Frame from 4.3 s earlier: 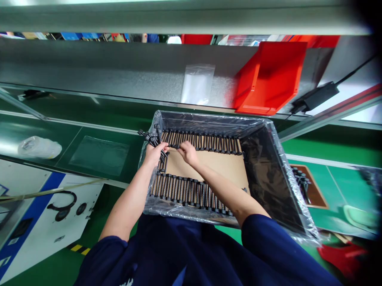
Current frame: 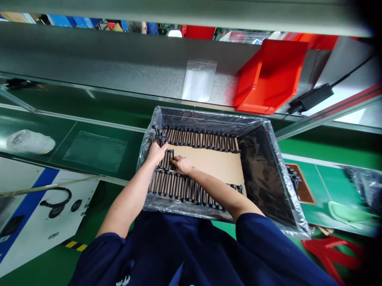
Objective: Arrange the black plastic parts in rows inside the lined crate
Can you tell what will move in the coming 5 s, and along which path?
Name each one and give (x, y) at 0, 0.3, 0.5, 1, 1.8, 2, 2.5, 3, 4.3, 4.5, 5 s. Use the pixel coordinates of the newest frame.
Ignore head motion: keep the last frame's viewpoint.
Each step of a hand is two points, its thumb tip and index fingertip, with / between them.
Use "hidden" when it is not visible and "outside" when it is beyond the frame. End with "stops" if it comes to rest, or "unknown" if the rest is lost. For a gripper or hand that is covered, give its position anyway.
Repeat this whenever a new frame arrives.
bunch of black plastic rods: hidden (160, 138) (162, 138) (166, 141) (170, 144) (171, 145) (167, 141) (168, 142) (173, 144) (175, 148) (172, 144)
black plastic rod: hidden hidden hidden hidden hidden (176, 152) (182, 156) (178, 160) (176, 161) hidden hidden
black plastic rod: hidden hidden hidden hidden hidden hidden hidden hidden hidden (184, 150) (189, 158)
right hand: (173, 167)/(172, 163) (173, 167)/(173, 166) (176, 151)/(173, 153) (174, 153)/(176, 153) (176, 153)/(175, 158) (178, 147)/(175, 151) (181, 162)/(179, 163) (178, 158)/(176, 159) (179, 154)/(182, 157) (183, 149)/(182, 152) (190, 159)/(189, 159)

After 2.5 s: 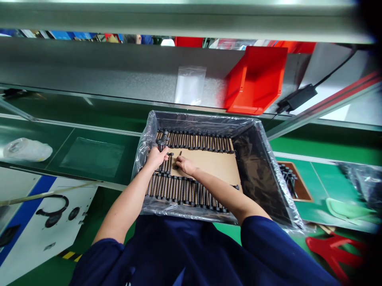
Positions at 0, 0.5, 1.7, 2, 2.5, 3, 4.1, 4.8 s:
bunch of black plastic rods: (162, 144) (163, 145) (168, 147) (170, 150) (167, 147) (168, 147) (171, 148) hidden
black plastic rod: hidden hidden hidden (179, 152) (185, 160) (179, 163) (178, 164) hidden
left hand: (169, 147)/(167, 152) (171, 148)/(169, 151) (172, 151)/(171, 152) (177, 154)/(176, 156) (171, 150)/(170, 152) (172, 151)/(171, 153) (173, 151)/(174, 154) (179, 153)/(177, 152)
right hand: (177, 165)/(176, 166) (174, 160)/(173, 162) (175, 157)/(178, 160) (178, 151)/(177, 155) (187, 161)/(185, 162) (181, 162)/(178, 161) (181, 159)/(183, 158) (173, 159)/(173, 159)

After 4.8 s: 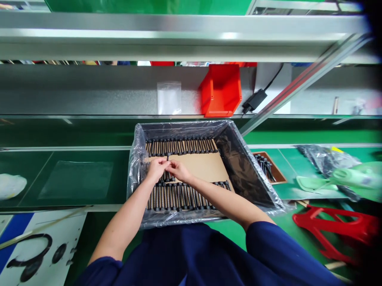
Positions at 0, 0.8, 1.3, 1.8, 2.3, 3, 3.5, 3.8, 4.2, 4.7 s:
bunch of black plastic rods: (265, 165) (265, 165) (265, 165) (265, 165) (269, 165) (266, 165) (275, 163) (296, 143) (266, 146) (196, 155)
black plastic rod: (168, 162) (176, 170) (175, 171) (175, 171) (175, 171) (175, 171) (175, 171) (175, 171) (175, 171) hidden
left hand: (171, 161)/(168, 160) (161, 156)/(157, 151) (163, 157)/(158, 152) unknown
right hand: (165, 168)/(166, 168) (177, 171)/(175, 172) (253, 145)/(251, 140) (268, 169)/(278, 171) (257, 168)/(273, 168) (258, 170)/(271, 167) (267, 167)/(279, 168) (276, 157)/(278, 147) (265, 165)/(259, 158) (201, 175)/(195, 156)

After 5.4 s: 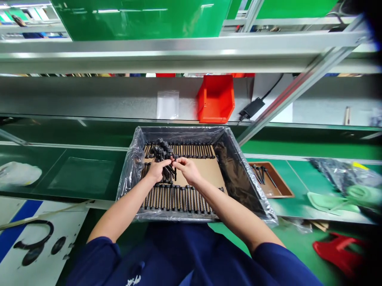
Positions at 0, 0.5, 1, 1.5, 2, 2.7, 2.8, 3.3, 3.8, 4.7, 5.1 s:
bunch of black plastic rods: (162, 154) (145, 148) (150, 150) (155, 153) (159, 156) (156, 153) (156, 153) (158, 154) (161, 157) (158, 155) (162, 158)
black plastic rod: (174, 163) (176, 171) (173, 173) (170, 175) hidden hidden hidden hidden hidden hidden hidden
black plastic rod: hidden hidden hidden hidden (170, 160) (176, 171) (175, 172) (176, 176) hidden hidden hidden
left hand: (171, 161)/(171, 157) (153, 153)/(155, 151) (158, 155)/(158, 155) (163, 159)/(162, 158) (167, 163)/(165, 163) (163, 160)/(162, 161) (162, 160)/(162, 160) (164, 160)/(163, 161) (168, 163)/(166, 164) (164, 161)/(164, 161) (169, 164)/(167, 166)
right hand: (173, 162)/(177, 164) (175, 168)/(178, 168) (172, 170)/(174, 170) (163, 157)/(164, 158) (166, 156)/(171, 159) (176, 179)/(176, 181) (176, 179)/(175, 179) (175, 175)/(177, 174) (168, 159)/(173, 164) unknown

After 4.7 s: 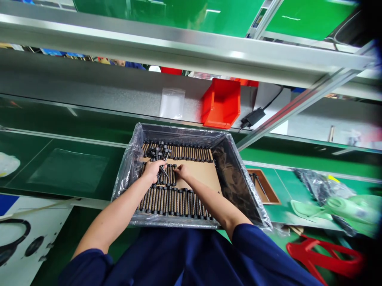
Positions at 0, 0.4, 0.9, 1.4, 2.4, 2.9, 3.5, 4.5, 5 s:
bunch of black plastic rods: (159, 155) (163, 158) (160, 156) (160, 156) (161, 157) (163, 159) (161, 158) (162, 160) (166, 163)
black plastic rod: hidden (171, 162) (181, 169) (178, 175) (179, 175) hidden hidden hidden hidden
black plastic rod: hidden hidden hidden hidden hidden (176, 164) (187, 164) (184, 176) hidden
left hand: (166, 162)/(165, 162) (170, 165)/(168, 167) (167, 163)/(165, 163) (167, 164)/(165, 165) (167, 168)/(166, 168) (170, 168)/(169, 169) (170, 164)/(168, 166) (171, 166)/(169, 166) (174, 170)/(173, 170)

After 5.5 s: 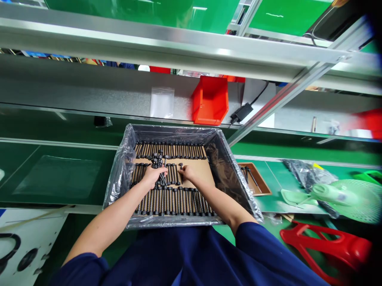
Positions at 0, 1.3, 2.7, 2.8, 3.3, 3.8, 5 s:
black plastic rod: hidden hidden (189, 170) (187, 171) (184, 173) (185, 178) hidden
right hand: (178, 171)/(182, 172) (185, 174)/(183, 175) (188, 169)/(188, 171) (186, 172)/(187, 172) (183, 167)/(185, 170) (174, 159)/(175, 161) (187, 176)/(185, 178)

